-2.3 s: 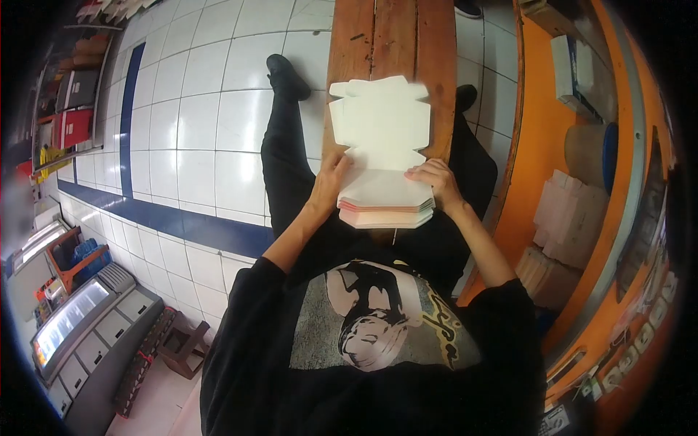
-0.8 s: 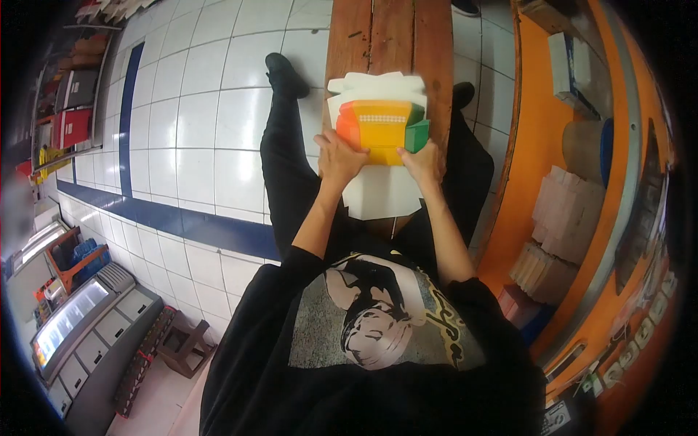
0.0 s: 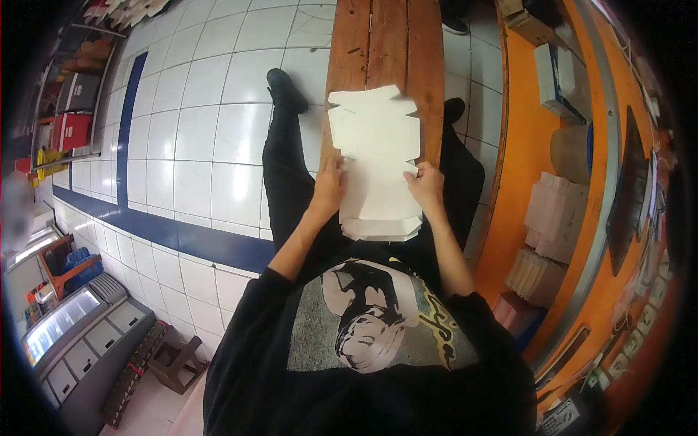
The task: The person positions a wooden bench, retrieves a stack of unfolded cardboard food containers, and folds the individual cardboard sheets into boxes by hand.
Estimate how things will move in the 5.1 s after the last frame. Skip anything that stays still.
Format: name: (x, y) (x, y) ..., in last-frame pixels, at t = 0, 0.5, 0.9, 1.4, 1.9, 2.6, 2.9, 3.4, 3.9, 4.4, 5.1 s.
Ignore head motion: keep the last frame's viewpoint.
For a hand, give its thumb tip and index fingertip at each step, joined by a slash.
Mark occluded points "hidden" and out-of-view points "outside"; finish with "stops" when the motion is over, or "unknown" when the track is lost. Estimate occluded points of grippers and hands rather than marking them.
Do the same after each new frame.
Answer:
stack of flat cardboard box blanks: (377, 163) (372, 165) (365, 162) (365, 158) (363, 150) stops
left hand: (344, 172)/(343, 159) (346, 178)/(333, 164) (346, 172)/(335, 168) (357, 170)/(346, 160) (355, 171)/(343, 159) (350, 158)/(336, 148) (343, 160)/(329, 149) (343, 146)/(336, 136) (346, 157)/(334, 139) (353, 141)/(345, 125) (335, 123)/(327, 115)
right hand: (404, 172)/(414, 169) (396, 178)/(412, 163) (387, 164)/(394, 152) (394, 153)/(401, 145) (367, 160)/(378, 140) (394, 153)/(401, 147) (391, 154)/(398, 151) (389, 156)/(394, 155) (390, 158)/(395, 152) (388, 155)/(395, 153) (401, 117)/(411, 110)

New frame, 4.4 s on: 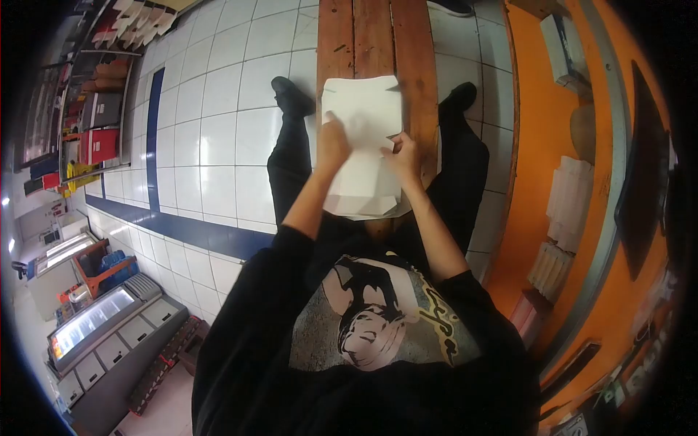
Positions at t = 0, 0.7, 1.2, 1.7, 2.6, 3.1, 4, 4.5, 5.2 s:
stack of flat cardboard box blanks: (364, 147) (358, 144) (352, 142) (353, 142) (352, 151) (362, 147) (345, 158) (360, 150) (360, 151)
left hand: (344, 136)/(335, 122) (323, 121)/(317, 114) (315, 121)/(295, 109) (322, 120)/(315, 112) (336, 121)/(325, 114) (334, 111)/(330, 103) (323, 112)/(330, 109) (324, 107)/(322, 104) (328, 91)/(319, 90)
right hand: (383, 147)/(390, 144) (389, 107)/(400, 98) (378, 107)/(386, 96) (378, 108)/(385, 95) (367, 105)/(369, 103) (388, 108)/(396, 100) (344, 135)/(352, 128) (380, 91)/(392, 84) (375, 91)/(379, 89)

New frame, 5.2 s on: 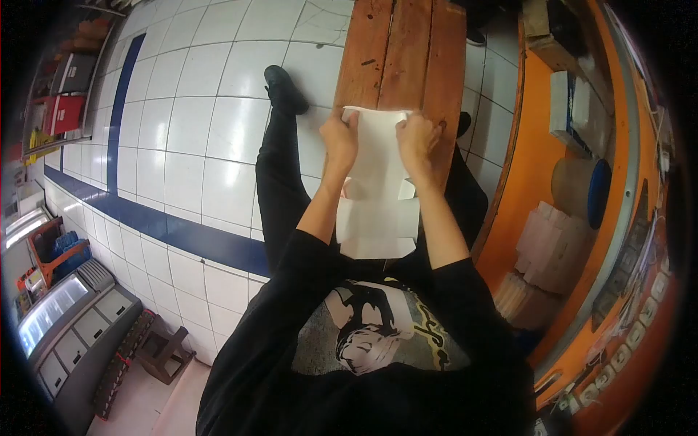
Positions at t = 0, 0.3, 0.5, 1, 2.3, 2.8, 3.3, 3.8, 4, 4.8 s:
stack of flat cardboard box blanks: (377, 183) (375, 182) (376, 186) (414, 194) (404, 188) (395, 197) (391, 196) (389, 200) (389, 209) (481, 241)
left hand: (358, 113)/(345, 107) (353, 111)/(342, 102) (355, 113)/(345, 109) (372, 109)/(365, 105) (362, 130)/(368, 125) (362, 135)/(363, 122) (360, 184)/(353, 157) (359, 191)/(358, 184) (358, 195)/(358, 186) (375, 208)/(379, 199)
right hand: (403, 122)/(407, 121) (390, 120)/(394, 119) (408, 121)/(412, 122) (410, 122)/(416, 126) (406, 134)/(408, 131) (408, 133)/(408, 129) (409, 185)/(420, 159) (407, 192)/(409, 185) (409, 195)/(411, 192) (423, 206)/(425, 200)

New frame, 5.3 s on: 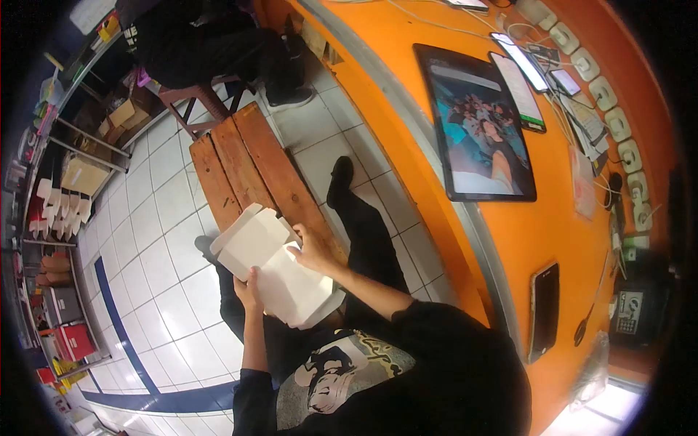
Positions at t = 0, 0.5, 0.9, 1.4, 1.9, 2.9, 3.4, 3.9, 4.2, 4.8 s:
stack of flat cardboard box blanks: (277, 267) (280, 265) (246, 296) stops
printed cardboard food box: hidden hidden (272, 265) (260, 268) (238, 284) (254, 296) (254, 298) (247, 311) (251, 328) (260, 334)
left hand: (254, 270)/(247, 266) (246, 268)/(226, 265) (293, 279)/(283, 271) (273, 275)/(274, 275) (278, 317)/(281, 300) (294, 335)/(295, 329) (292, 332)/(293, 329) (288, 331)/(287, 320) (276, 331)/(265, 317) (282, 320)/(280, 314)
right hand: (290, 250)/(297, 230) (314, 274)/(319, 254) (310, 273)/(306, 264) (295, 295)/(295, 277) (286, 296)/(281, 281) (297, 328)/(293, 316) (294, 328)/(297, 323) (291, 333)/(287, 322) (287, 342)/(274, 326) (286, 312)/(286, 308)

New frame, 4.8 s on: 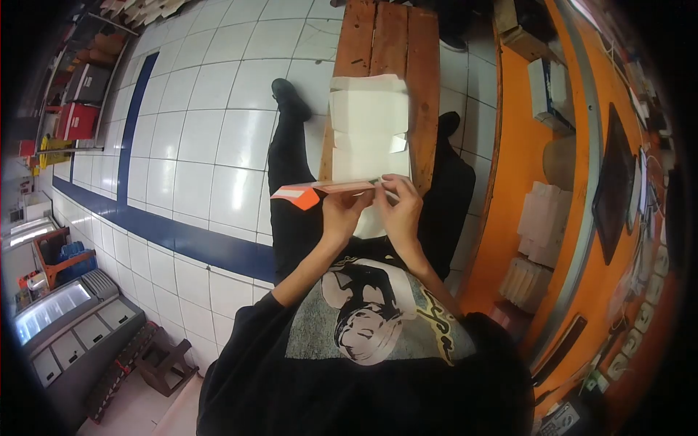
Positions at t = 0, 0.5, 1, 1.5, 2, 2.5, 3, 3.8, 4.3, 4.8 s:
printed cardboard food box: (330, 191) (328, 186) (324, 189) (373, 153) (358, 174) (363, 187) (365, 185) (369, 206) (372, 208) (375, 157)
left hand: (368, 192)/(366, 185) (368, 189)/(364, 178) (365, 182)/(360, 173) (334, 181)/(338, 173) (378, 194)/(378, 187) (383, 191)/(385, 188) (381, 188)/(383, 180) (370, 176)/(369, 173) (379, 180)/(376, 175) (378, 193)/(380, 187)
right hand: (380, 187)/(383, 183) (378, 186)/(383, 186) (373, 192)/(374, 181) (404, 183)/(414, 163) (405, 184)/(410, 169) (397, 188)/(409, 164) (391, 193)/(394, 175) (391, 179)/(392, 172) (389, 181)/(391, 176) (430, 173)/(434, 148)

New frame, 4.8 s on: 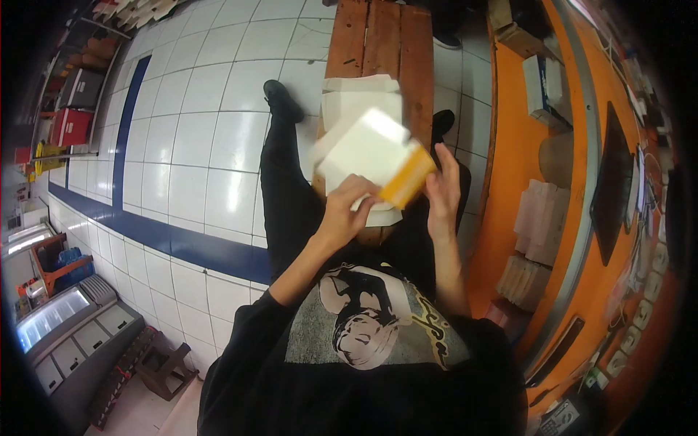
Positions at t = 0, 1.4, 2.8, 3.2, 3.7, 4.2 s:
printed cardboard food box: (369, 161) (382, 198) (352, 210) (342, 140) (371, 155) (335, 175)
left hand: (373, 197)/(375, 191) (360, 187)/(348, 151) (367, 181)/(336, 154) (362, 195)/(354, 176) (379, 217)/(382, 194) (376, 197)/(378, 193)
right hand: (425, 177)/(429, 150) (393, 179)/(394, 169) (377, 197)/(376, 179) (406, 190)/(399, 177) (401, 186)/(401, 182) (387, 196)/(392, 187)

